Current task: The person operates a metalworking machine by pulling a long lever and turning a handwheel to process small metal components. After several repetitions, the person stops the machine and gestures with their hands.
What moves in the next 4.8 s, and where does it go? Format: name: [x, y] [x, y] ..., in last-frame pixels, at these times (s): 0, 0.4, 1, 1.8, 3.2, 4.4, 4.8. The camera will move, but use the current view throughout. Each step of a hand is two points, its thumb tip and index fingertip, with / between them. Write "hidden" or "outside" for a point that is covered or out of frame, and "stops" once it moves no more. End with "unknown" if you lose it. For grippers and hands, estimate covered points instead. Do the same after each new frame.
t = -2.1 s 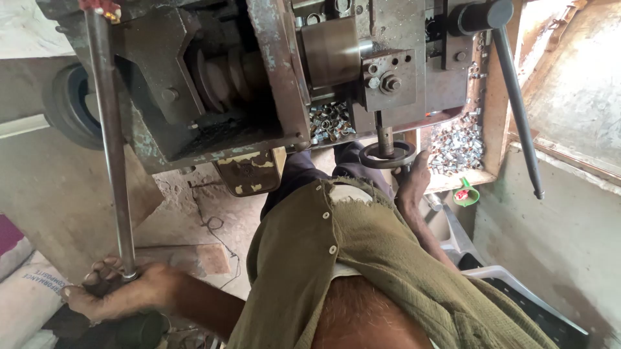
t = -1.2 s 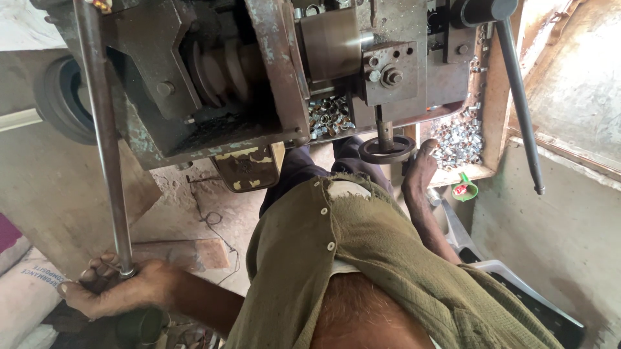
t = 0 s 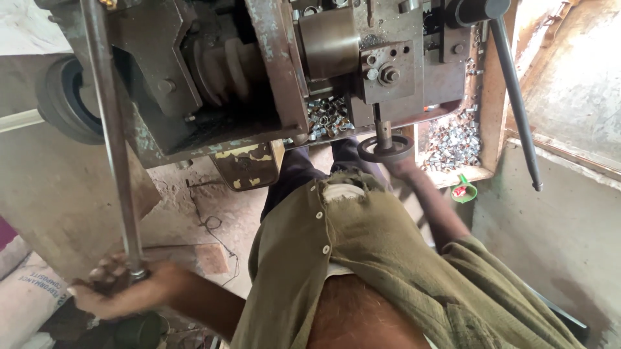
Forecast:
left hand: [102, 290]/[78, 283] [100, 277]/[71, 300] [63, 302]/[62, 277] [61, 301]/[57, 279] [140, 269]/[59, 291] [66, 300]/[66, 275] [69, 299]/[68, 272]
right hand: [374, 153]/[374, 152] [363, 161]/[360, 158] [399, 149]/[387, 156] [433, 140]/[409, 163] [388, 148]/[392, 147] [370, 157]/[367, 160] [397, 166]/[383, 166]

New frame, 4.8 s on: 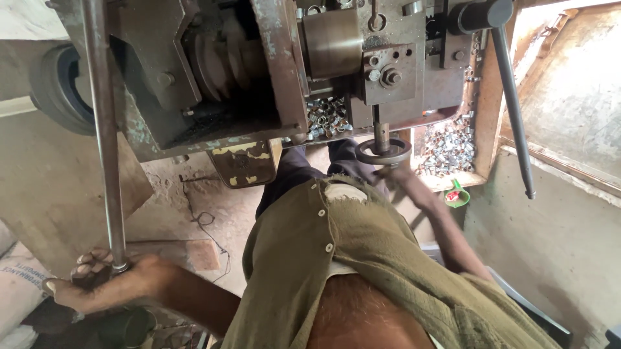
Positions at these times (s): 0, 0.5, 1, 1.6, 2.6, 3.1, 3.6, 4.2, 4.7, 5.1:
long steel lever: [106, 133] [107, 132] [103, 132] [102, 134] [114, 138] [104, 137] [106, 137] [102, 135] [107, 136] [118, 136]
left hand: [62, 297]/[61, 269] [123, 267]/[48, 289] [47, 293]/[54, 268] [55, 301]/[57, 272] [92, 295]/[79, 272] [130, 265]/[54, 288] [97, 272]/[57, 284] [52, 295]/[50, 274] [108, 268]/[55, 286] [125, 251]/[77, 288]
right hand: [394, 171]/[381, 170] [351, 171]/[353, 149] [369, 169]/[366, 165] [431, 148]/[410, 167] [371, 154]/[371, 157] [393, 158]/[387, 151] [424, 152]/[397, 158] [432, 145]/[409, 167] [403, 161]/[396, 159] [381, 154]/[373, 153]

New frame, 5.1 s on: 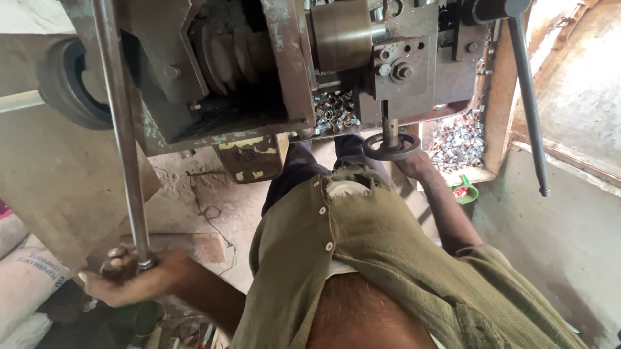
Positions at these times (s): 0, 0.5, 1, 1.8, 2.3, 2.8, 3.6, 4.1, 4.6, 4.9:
long steel lever: [124, 130] [112, 129] [112, 131] [113, 129] [124, 130] [113, 131] [113, 133] [118, 128] [121, 132] [114, 131]
left hand: [131, 245]/[85, 281] [61, 290]/[64, 268] [73, 296]/[63, 270] [145, 259]/[61, 275] [116, 252]/[80, 280] [134, 267]/[66, 282] [100, 267]/[73, 273] [118, 257]/[63, 280] [133, 249]/[87, 282] [96, 263]/[62, 282]
right hand: [387, 150]/[379, 148] [375, 157]/[375, 157] [440, 142]/[415, 163] [401, 144]/[399, 149] [382, 152]/[375, 150] [372, 161]/[373, 155] [440, 141]/[413, 159] [369, 152]/[370, 146] [382, 149]/[379, 147] [378, 170]/[374, 162]

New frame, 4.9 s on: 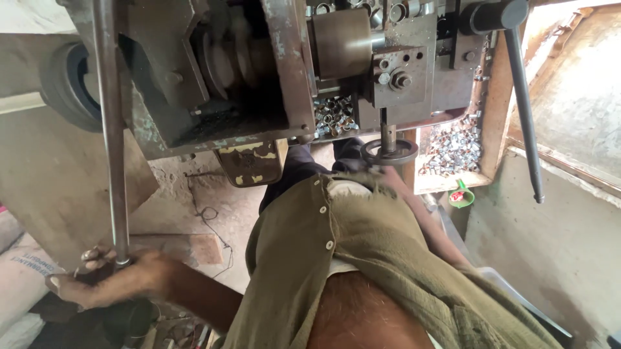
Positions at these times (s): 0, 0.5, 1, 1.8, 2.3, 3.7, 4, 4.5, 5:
long steel lever: [114, 129] [114, 128] [109, 129] [110, 131] [114, 131] [113, 133] [115, 132] [126, 137] [112, 134]
left hand: [93, 262]/[58, 280] [94, 250]/[60, 277] [109, 239]/[61, 280] [70, 292]/[56, 272] [69, 287]/[66, 267] [73, 290]/[59, 272] [112, 243]/[66, 277] [130, 250]/[91, 285] [71, 294]/[59, 272]
right hand: [377, 172]/[373, 164] [403, 158]/[387, 164] [438, 147]/[413, 165] [412, 161]/[403, 162] [380, 155]/[377, 159] [432, 151]/[404, 160] [377, 156]/[376, 159] [386, 153]/[376, 155] [385, 158]/[380, 155]

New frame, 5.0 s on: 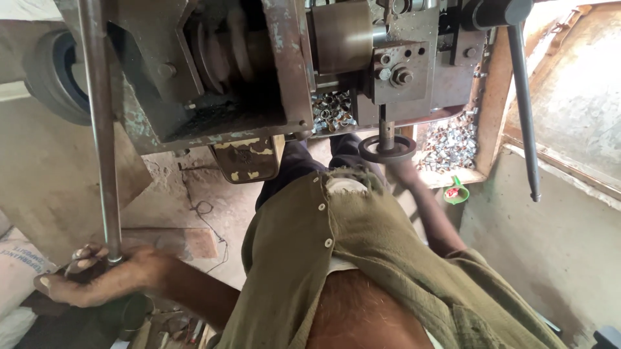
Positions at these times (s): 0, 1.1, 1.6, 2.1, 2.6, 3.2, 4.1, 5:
left hand: [61, 291]/[48, 269] [91, 252]/[54, 271] [103, 243]/[53, 274] [95, 244]/[48, 274] [86, 255]/[49, 278] [74, 285]/[49, 272] [110, 244]/[62, 284] [65, 293]/[49, 270]
right hand: [382, 153]/[377, 150] [400, 149]/[389, 164] [389, 169]/[378, 166] [370, 168]/[370, 152] [389, 158]/[382, 153] [437, 141]/[409, 156] [370, 155]/[368, 157] [397, 150]/[382, 157]

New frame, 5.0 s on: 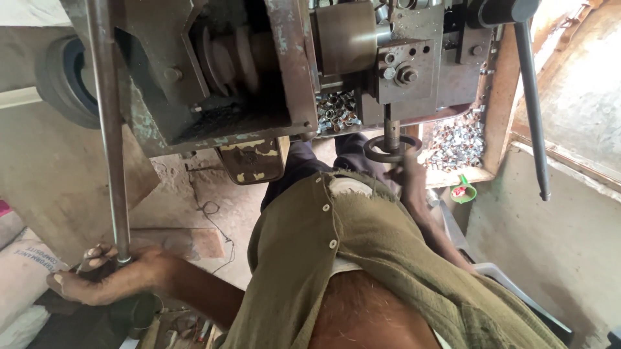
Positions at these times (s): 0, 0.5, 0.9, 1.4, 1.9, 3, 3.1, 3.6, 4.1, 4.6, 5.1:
left hand: [75, 290]/[59, 267] [90, 283]/[67, 270] [100, 261]/[69, 274] [115, 248]/[73, 277] [85, 276]/[57, 273] [64, 282]/[46, 265] [73, 274]/[45, 273] [98, 259]/[64, 277] [108, 248]/[56, 284] [61, 284]/[62, 268] [65, 280]/[62, 264]
right hand: [403, 150]/[388, 157] [442, 139]/[412, 156] [369, 155]/[373, 147] [368, 161]/[369, 158] [406, 166]/[399, 162] [444, 142]/[418, 164] [409, 150]/[392, 164] [373, 166]/[365, 162] [367, 165]/[370, 148] [400, 156]/[385, 167] [447, 139]/[414, 149]

